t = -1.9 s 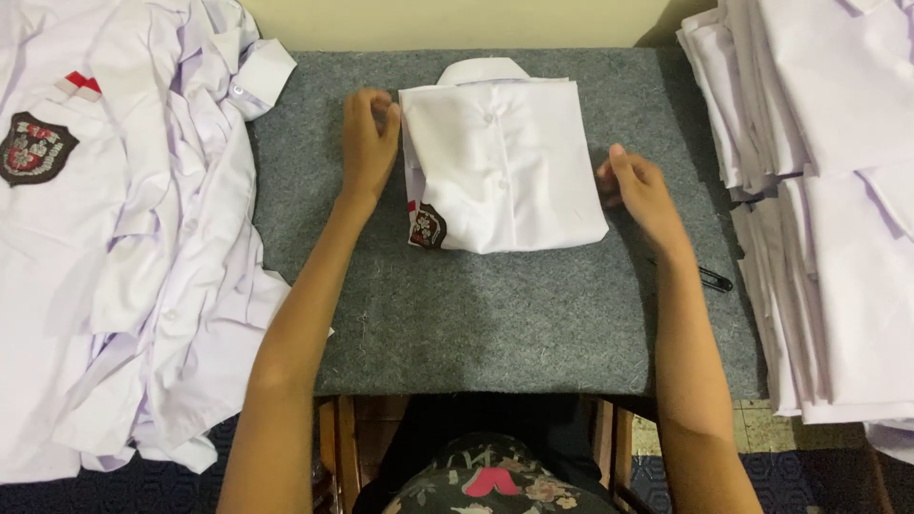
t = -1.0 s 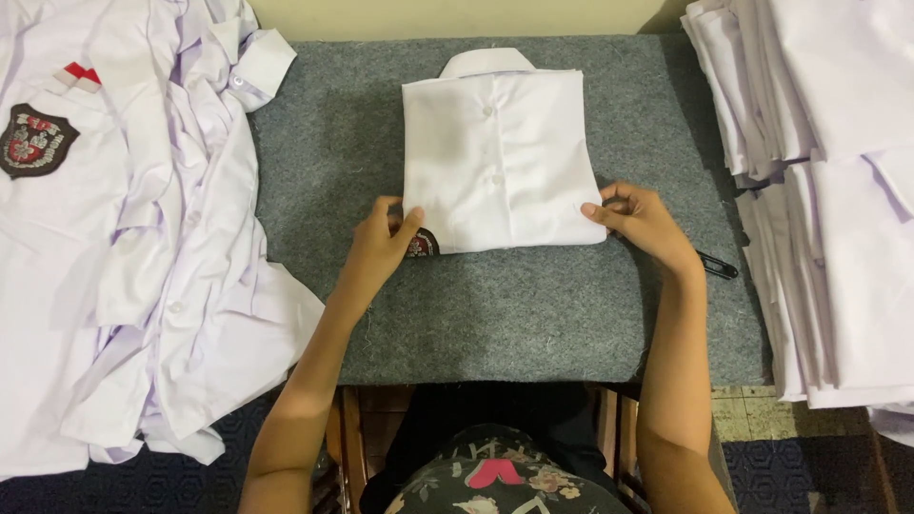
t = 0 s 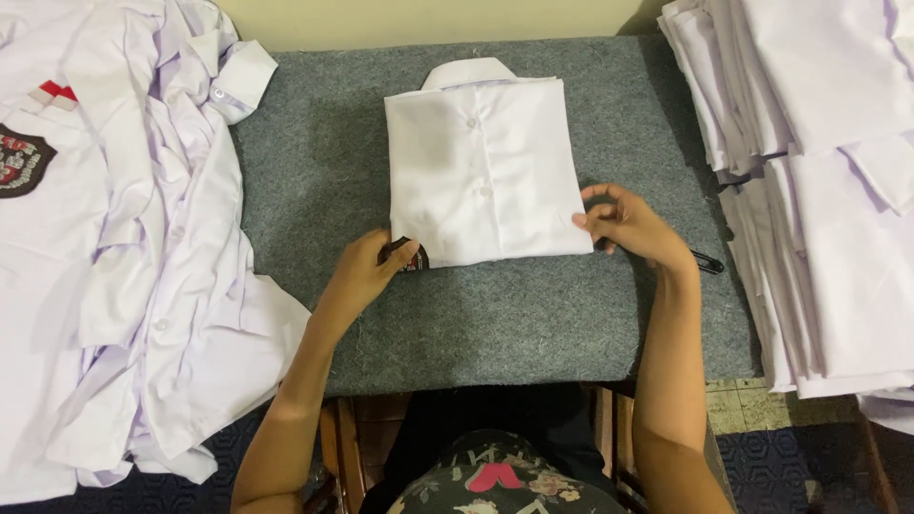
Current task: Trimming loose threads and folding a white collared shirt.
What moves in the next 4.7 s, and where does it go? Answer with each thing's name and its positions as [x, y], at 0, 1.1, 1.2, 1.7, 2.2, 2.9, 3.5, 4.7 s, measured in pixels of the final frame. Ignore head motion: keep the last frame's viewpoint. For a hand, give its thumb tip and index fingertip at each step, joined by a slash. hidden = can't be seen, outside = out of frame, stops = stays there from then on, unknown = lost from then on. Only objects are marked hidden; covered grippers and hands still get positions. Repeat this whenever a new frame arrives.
folded white collared shirt: [486, 171] [485, 206] stops
left hand: [412, 239]/[394, 268] [404, 267]/[381, 256] [393, 256]/[372, 243] [482, 197]/[474, 155] [472, 177]/[473, 138] [492, 161]/[497, 126] [492, 162]/[497, 129] [401, 116]/[392, 119]
right hand: [576, 220]/[583, 200] [572, 256]/[579, 242] [582, 222]/[581, 218] [484, 176]/[485, 141] [484, 164]/[486, 131] [530, 150]/[522, 122] [565, 234]/[589, 247] [422, 153]/[414, 122]

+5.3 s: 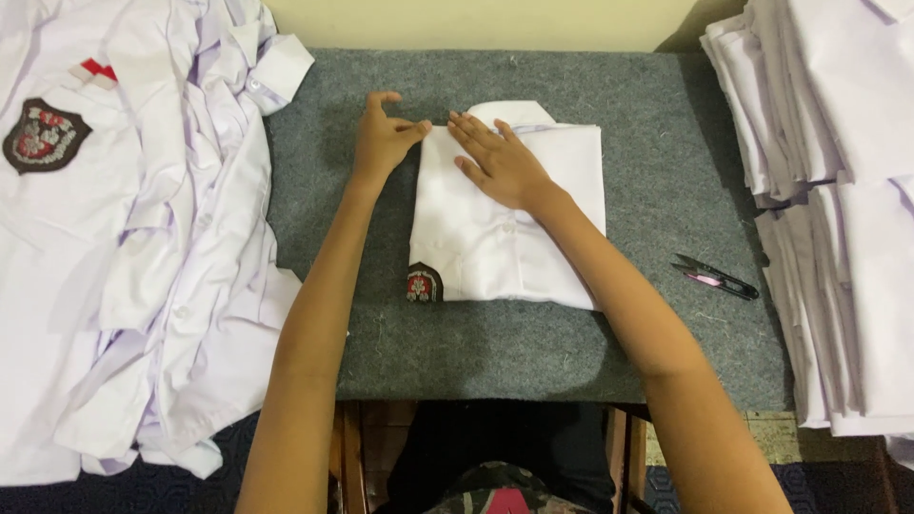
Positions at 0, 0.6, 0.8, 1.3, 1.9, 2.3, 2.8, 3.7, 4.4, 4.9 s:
left hand: [429, 122]/[399, 100] [427, 273]/[416, 281] [420, 284]/[403, 257] [427, 279]/[405, 242] [482, 252]/[487, 217] [506, 162]/[497, 125] [508, 166]/[494, 128] [506, 168]/[494, 129] [486, 168]/[482, 132] [459, 154]/[439, 117]
right hand: [454, 160]/[447, 127] [452, 162]/[435, 140] [451, 162]/[435, 140] [451, 164]/[434, 142] [463, 151]/[447, 122] [505, 125]/[492, 97] [551, 197]/[540, 162] [586, 311]/[603, 262] [511, 154]/[518, 119] [560, 138]/[580, 107]

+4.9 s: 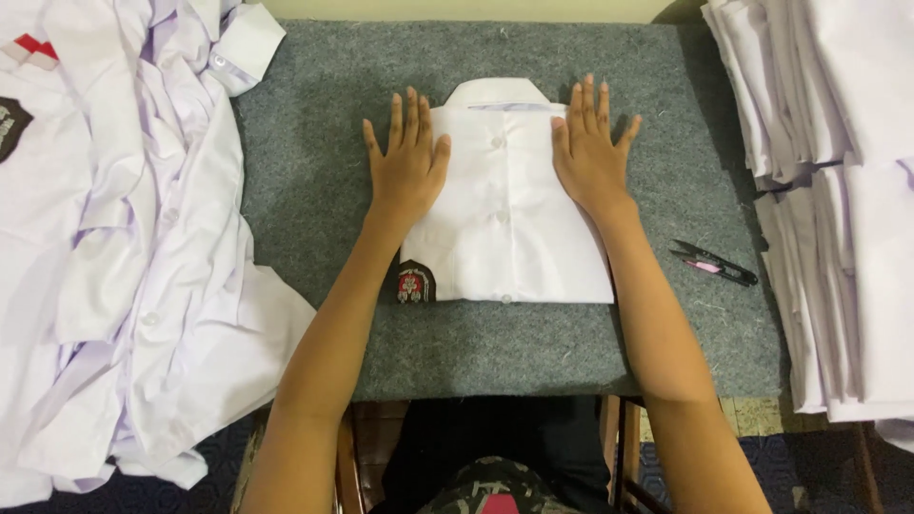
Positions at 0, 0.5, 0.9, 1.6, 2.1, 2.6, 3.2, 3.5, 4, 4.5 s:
left hand: [448, 136]/[425, 95] [480, 161]/[491, 125] stops
right hand: [556, 118]/[576, 82] [491, 182]/[501, 115] [507, 164]/[504, 114] [536, 138]/[536, 106] [511, 178]/[514, 166] [593, 122]/[581, 128] [499, 178]/[509, 113] [569, 121]/[580, 86] [529, 277]/[510, 253] [585, 284]/[536, 274]

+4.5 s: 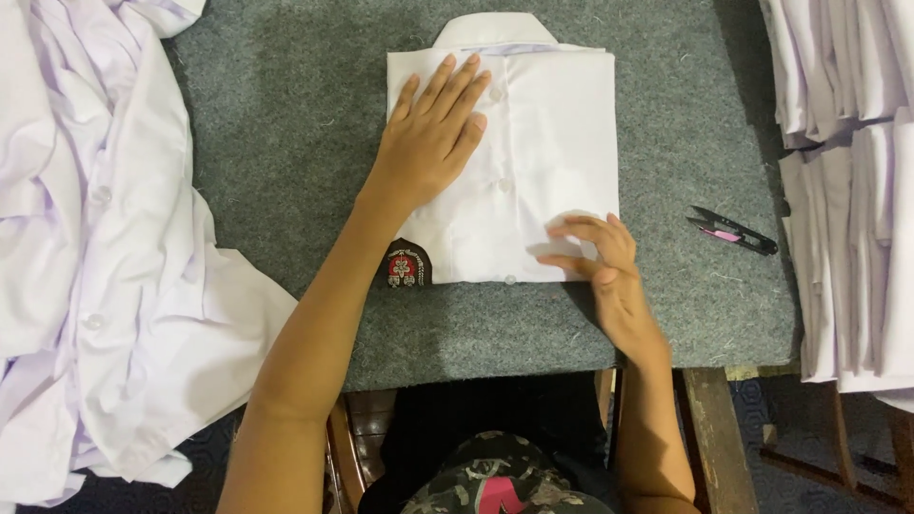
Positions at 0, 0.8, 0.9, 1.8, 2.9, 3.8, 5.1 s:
left hand: [480, 121]/[487, 73] [481, 122]/[487, 77] [481, 121]/[487, 75] [481, 123]/[488, 75] [483, 122]/[490, 75] [489, 124]/[485, 70] [425, 81]/[367, 39]
right hand: [607, 273]/[545, 255] [464, 337]/[453, 278] [467, 326]/[459, 284] [399, 334]/[392, 278] [469, 316]/[474, 288] [536, 153]/[546, 84] [602, 57]/[644, 26]

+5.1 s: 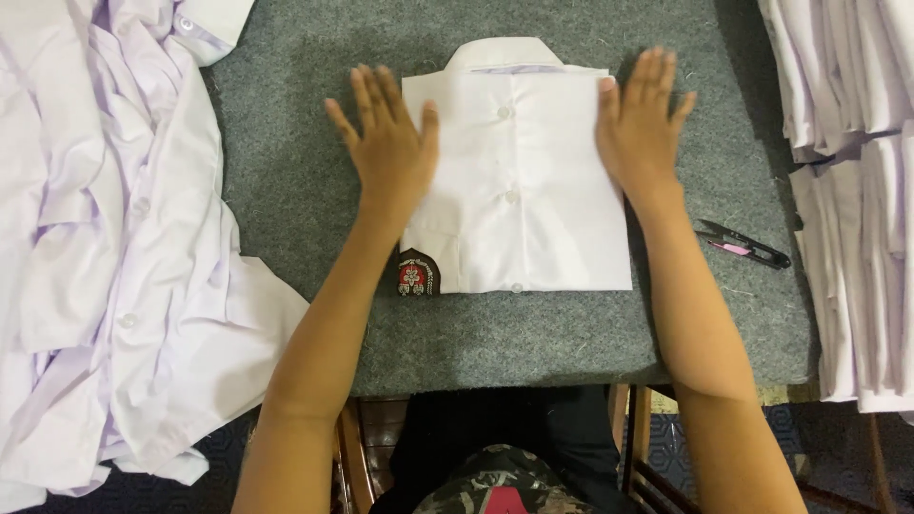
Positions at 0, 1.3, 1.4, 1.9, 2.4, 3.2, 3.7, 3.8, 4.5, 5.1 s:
folded white collared shirt: [511, 177] [405, 167] [342, 166] [518, 166] [516, 173] [512, 180] [515, 181] [515, 181] [514, 174] [508, 171]
left hand: [436, 103]/[383, 66] [358, 49]/[368, 33] [326, 38]/[324, 16] [615, 75]/[582, 56] [422, 80]/[416, 79] [416, 80]/[415, 73] [394, 81]/[373, 72] [390, 82]/[381, 114] [401, 87]/[410, 109] [402, 77]/[405, 99]
right hand: [603, 79]/[645, 49] [557, 97]/[546, 83] [553, 99]/[536, 83] [660, 36]/[576, 64] [590, 81]/[582, 84] [592, 82]/[595, 68] [606, 79]/[607, 70] [595, 79]/[590, 98] [570, 101]/[579, 113] [588, 137]/[592, 104]

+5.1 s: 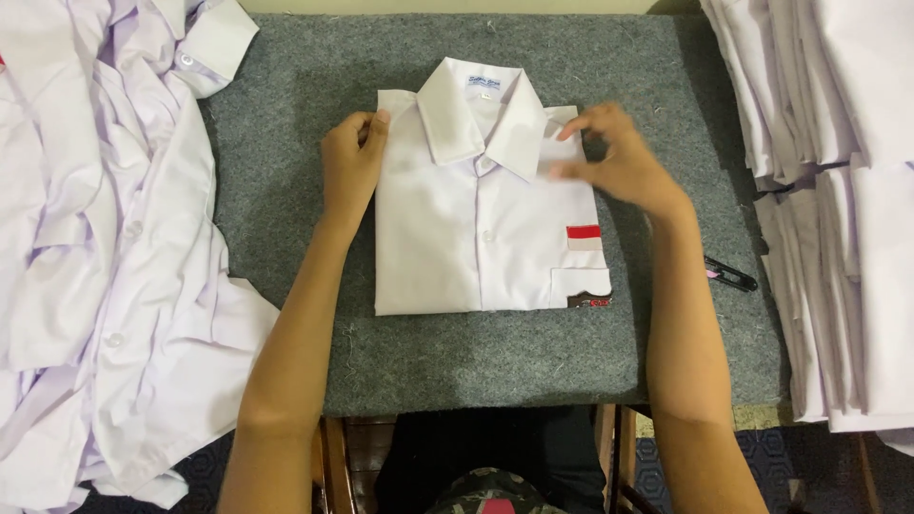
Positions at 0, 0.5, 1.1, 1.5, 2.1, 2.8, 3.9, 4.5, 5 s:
left hand: [386, 112]/[390, 132] [384, 114]/[388, 133] [375, 118]/[375, 117] [423, 144]/[402, 105] [421, 138]/[411, 99] [445, 159]/[436, 120] [422, 130]/[430, 127] [446, 174]/[464, 165] [387, 276]/[396, 239]
right hand: [562, 168]/[566, 138] [542, 175]/[563, 102] [599, 118]/[611, 93] [556, 127]/[565, 98] [569, 125]/[571, 102] [531, 176]/[536, 129] [522, 156]/[516, 180] [521, 236]/[519, 237] [543, 276]/[535, 267]

